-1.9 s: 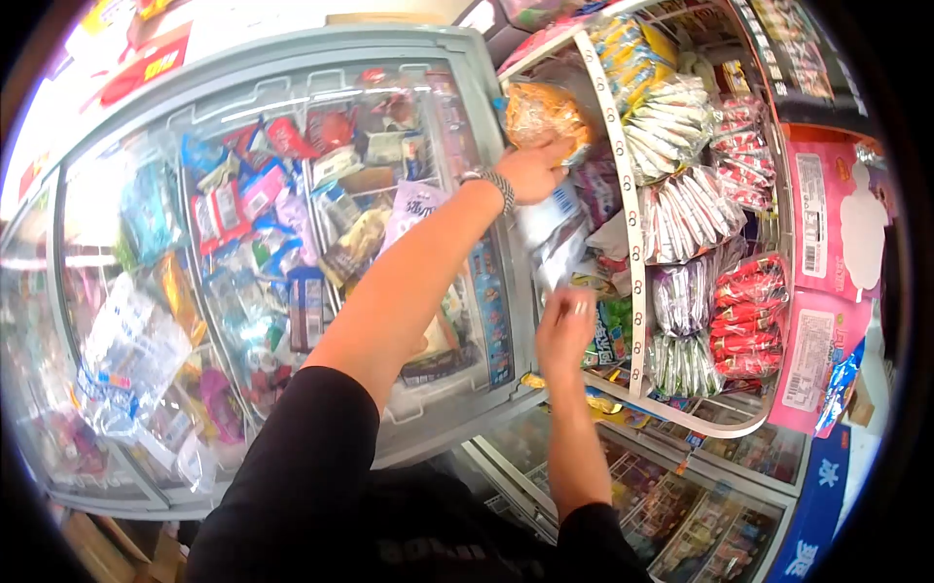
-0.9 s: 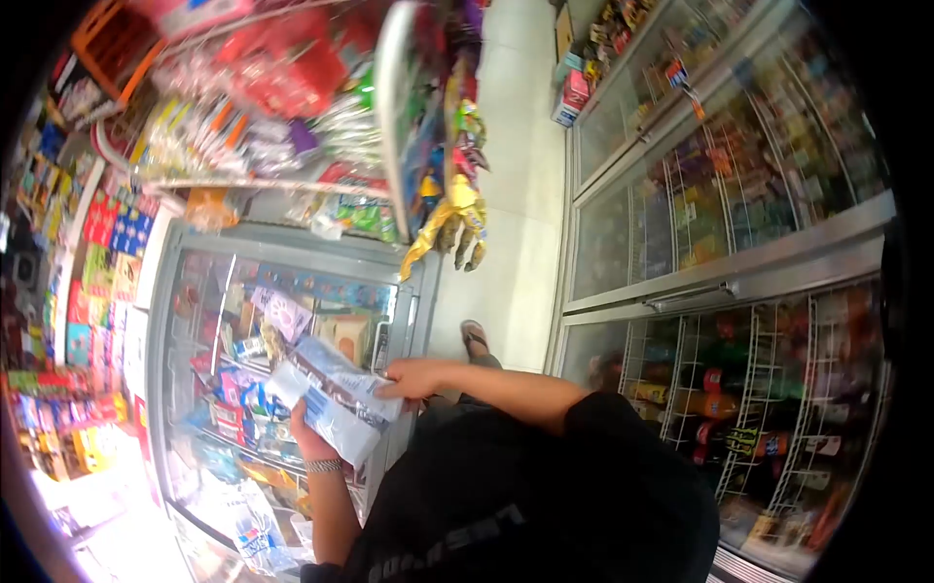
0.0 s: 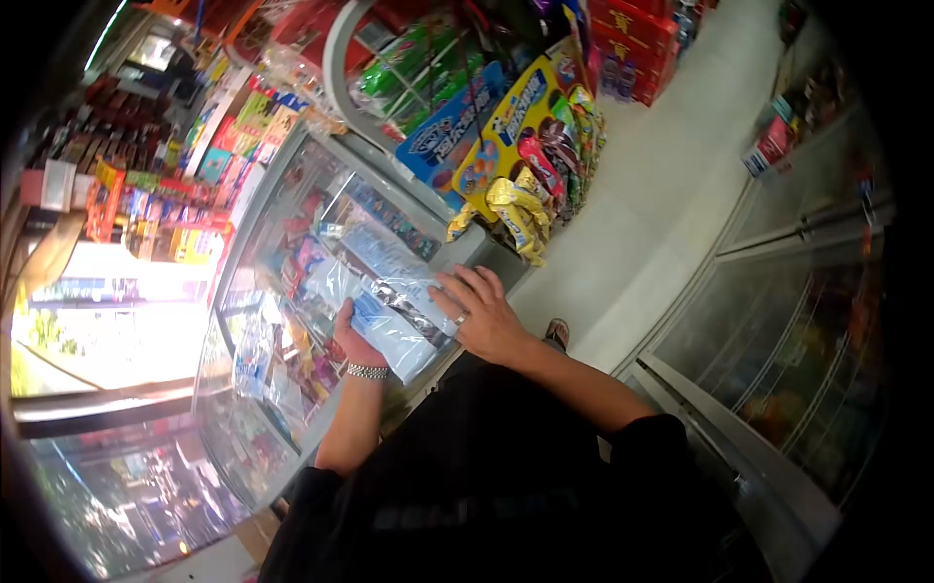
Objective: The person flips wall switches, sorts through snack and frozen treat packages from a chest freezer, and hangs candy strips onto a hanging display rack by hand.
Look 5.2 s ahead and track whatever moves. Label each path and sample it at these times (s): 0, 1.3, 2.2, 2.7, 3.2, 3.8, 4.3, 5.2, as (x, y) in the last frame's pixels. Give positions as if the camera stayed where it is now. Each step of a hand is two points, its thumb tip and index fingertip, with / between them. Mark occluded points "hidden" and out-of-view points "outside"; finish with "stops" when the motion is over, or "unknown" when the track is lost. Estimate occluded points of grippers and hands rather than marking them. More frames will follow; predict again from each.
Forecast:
brown lollipop bag with blue label: (382, 299) (334, 288) (338, 280) (344, 288) stops
clear bag for purple lollipops: (361, 106) (361, 106) (361, 106) hidden hidden hidden (309, 236) (282, 338)
left hand: (343, 304)/(366, 290) (324, 292)/(303, 287) (331, 299)/(315, 288) (300, 177)/(296, 170) (364, 116)/(347, 108) (362, 122)/(354, 117) (276, 282)/(281, 284) (283, 358)/(279, 343)
right hand: (456, 322)/(433, 293) (407, 260)/(414, 256) (400, 102)/(411, 91) (364, 152)/(368, 149) (412, 262)/(413, 256) (447, 277)/(444, 268) (374, 252)/(371, 240) (298, 345)/(299, 337)

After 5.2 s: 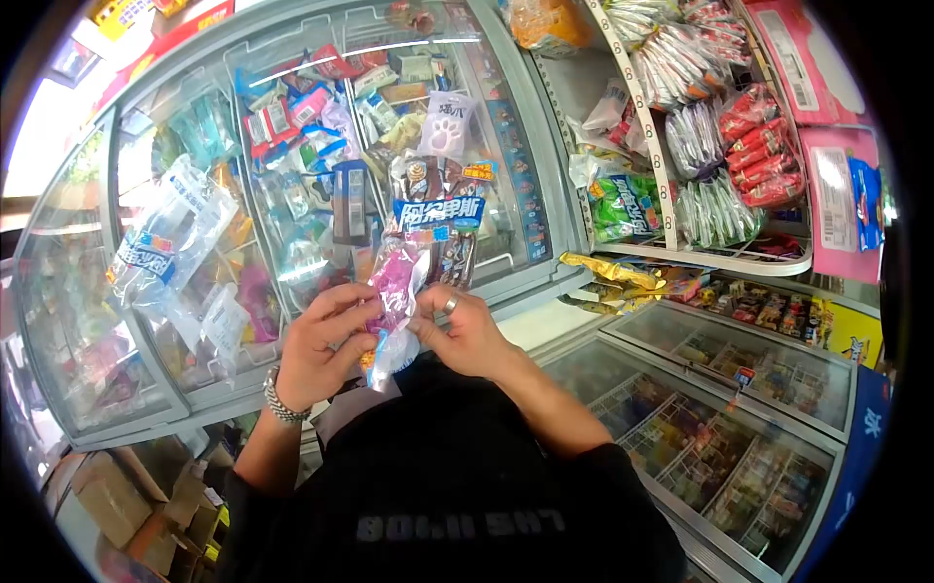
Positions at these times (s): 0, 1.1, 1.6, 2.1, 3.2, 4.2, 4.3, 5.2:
clear bag for purple lollipops: (394, 306) (384, 329) (368, 323) (355, 315) (369, 253) (370, 232) (377, 231) (353, 226)
purple lollipop strip: hidden hidden hidden hidden hidden (712, 221) (859, 271) (739, 454)
purple lollipop strip: hidden hidden hidden hidden hidden (326, 165) (348, 145) (339, 136)
left hand: (378, 343)/(379, 310) (360, 344)/(374, 336) (299, 269)/(301, 262) (301, 283)/(311, 250) (319, 245)/(335, 232) (346, 262)/(314, 219) (420, 294)/(399, 227) (672, 479)/(723, 435)
right hand: (412, 325)/(421, 314) (398, 359)/(418, 348) (445, 321)/(451, 320) (439, 231)/(460, 209) (387, 292)/(403, 208) (818, 143)/(787, 111) unknown

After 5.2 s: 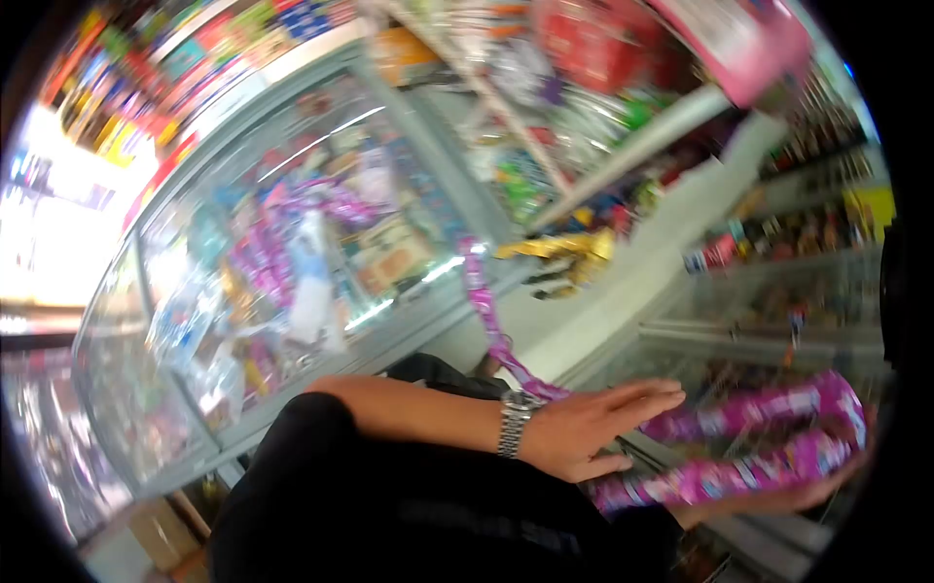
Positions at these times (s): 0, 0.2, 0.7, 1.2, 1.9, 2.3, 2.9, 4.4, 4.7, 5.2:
purple lollipop strip: (744, 412) (721, 351) (728, 385) (703, 375) (699, 292) (704, 267) (667, 277) (658, 260) (645, 259) (630, 255)
yellow hanging lollipop display card: hidden (625, 198) (625, 198) (625, 198) (630, 210) (622, 206) (608, 208) (598, 201) stops
left hand: (624, 466)/(679, 390) (701, 477)/(729, 400) (726, 403)/(734, 389) (692, 371)/(710, 363) (616, 255)/(620, 244) (634, 235)/(632, 238) (601, 227)/(606, 233) (585, 231)/(591, 226) (584, 233)/(587, 229) (579, 263)/(582, 244)
right hand: (849, 440)/(849, 421) (812, 413)/(814, 396) (739, 375)/(745, 354) (705, 400)/(696, 370) (705, 297)/(695, 282) (706, 285)/(693, 250) (708, 291)/(697, 277) (682, 274)/(689, 269) (668, 269)/(673, 261) (655, 278)/(650, 254)

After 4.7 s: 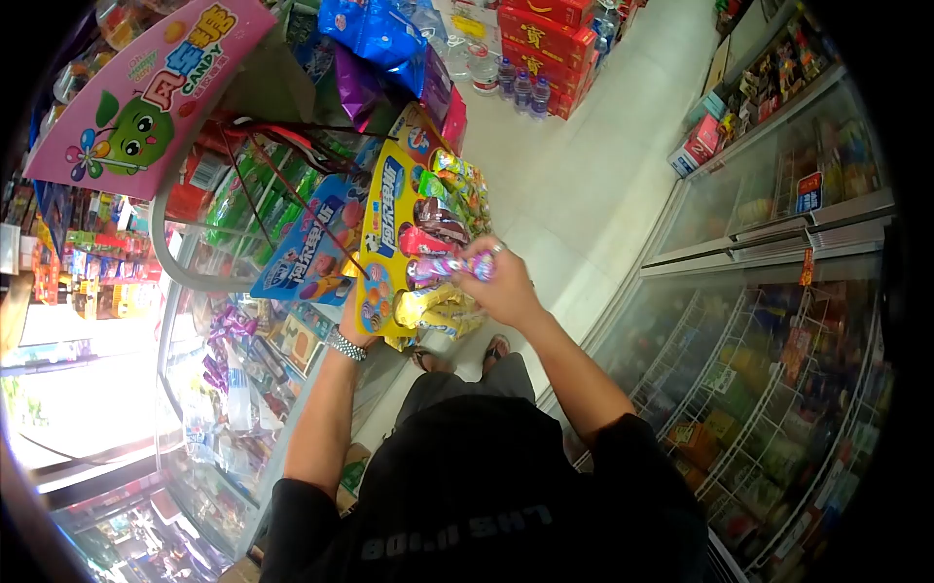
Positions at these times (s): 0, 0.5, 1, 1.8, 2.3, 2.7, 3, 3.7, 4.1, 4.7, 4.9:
purple lollipop strip: (450, 268) (437, 270) (400, 255) (322, 323) (416, 320) (445, 273) (409, 272) (416, 304) (394, 303) (403, 311) (404, 308)
yellow hanging lollipop display card: (387, 226) (390, 230) (382, 225) (438, 224) (393, 234) (402, 229) (366, 220) (376, 251) stops
left hand: (368, 278)/(380, 266) (393, 302)/(392, 280) (404, 298)/(400, 296) (214, 415)/(207, 391) (382, 404)/(384, 388) (373, 285)/(366, 260) (366, 296)/(359, 265) (380, 327)/(369, 299) (369, 332)/(364, 308) (383, 335)/(377, 310) (385, 333)/(380, 313)
right hand: (459, 277)/(470, 260) (447, 296)/(442, 265) (386, 292)/(400, 252) (458, 237)/(463, 226) (399, 286)/(420, 274) (364, 330)/(383, 307) (454, 276)/(451, 264) (436, 307)/(425, 291) (414, 317)/(411, 306) (399, 301)/(405, 282) (401, 302)/(412, 276)

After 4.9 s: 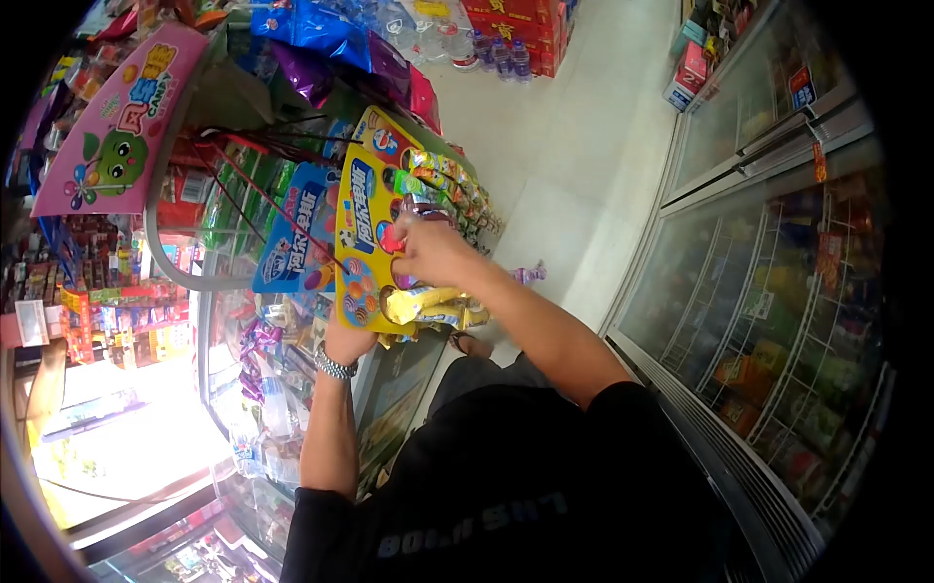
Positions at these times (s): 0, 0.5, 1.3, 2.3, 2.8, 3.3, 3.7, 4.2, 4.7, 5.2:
clear bag for purple lollipops: (271, 401) (271, 401) (271, 401) (299, 413) (289, 420) stops
purple lollipop strip: (407, 280) (421, 264) (421, 264) (421, 264) (421, 264) (421, 264) (421, 264) (421, 264) (421, 264) hidden
purple lollipop strip: (252, 347) (252, 347) (247, 357) (235, 390) (216, 394) (180, 403) (241, 473) (369, 569) (567, 225) (449, 260)
left hand: (389, 306)/(382, 287) (339, 314)/(337, 303) (256, 380)/(237, 377) (203, 416)/(200, 410) unknown
right hand: (396, 270)/(404, 244) (515, 280)/(518, 276) (444, 311)/(441, 303) (319, 418)/(309, 408) unknown

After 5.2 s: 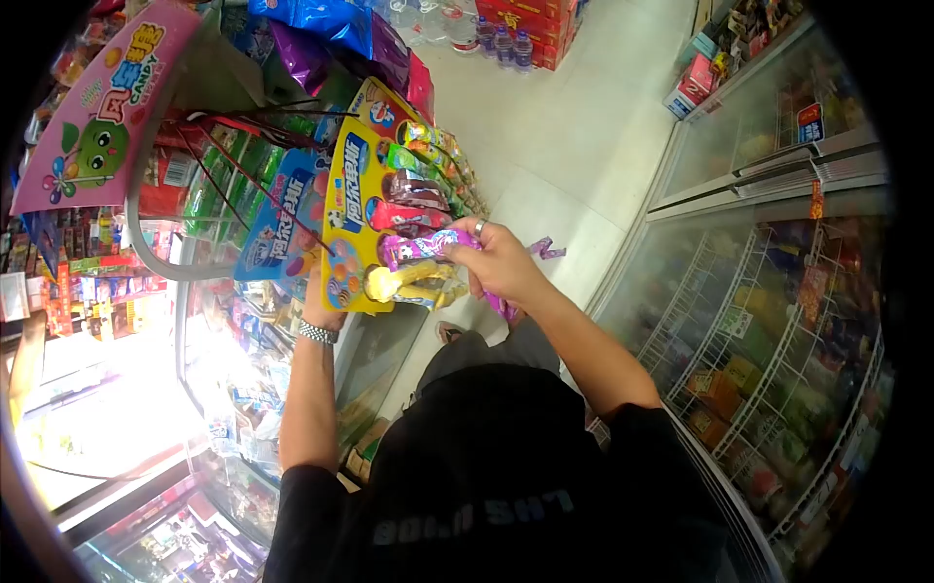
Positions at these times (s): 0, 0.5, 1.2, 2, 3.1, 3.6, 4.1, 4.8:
purple lollipop strip: (445, 248) (404, 248) (411, 236) (419, 225) (454, 238) (431, 221) (419, 243) (482, 239)
yellow hanging lollipop display card: (352, 200) (351, 198) (364, 195) (367, 187) (370, 194) (365, 191) (352, 199) (339, 192)
left hand: (343, 259)/(348, 242) (364, 274)/(342, 246) (391, 274)/(379, 249) (410, 277)/(393, 240) (395, 272)/(387, 243) (400, 279)/(385, 241) (380, 293)/(367, 268) (350, 284)/(347, 261)
right hand: (444, 250)/(442, 242) (418, 272)/(430, 237) (397, 242)/(403, 233) (407, 230)/(423, 222) (490, 236)/(488, 234) (440, 200)/(442, 195) (433, 248)/(437, 230) (406, 242)/(408, 229)

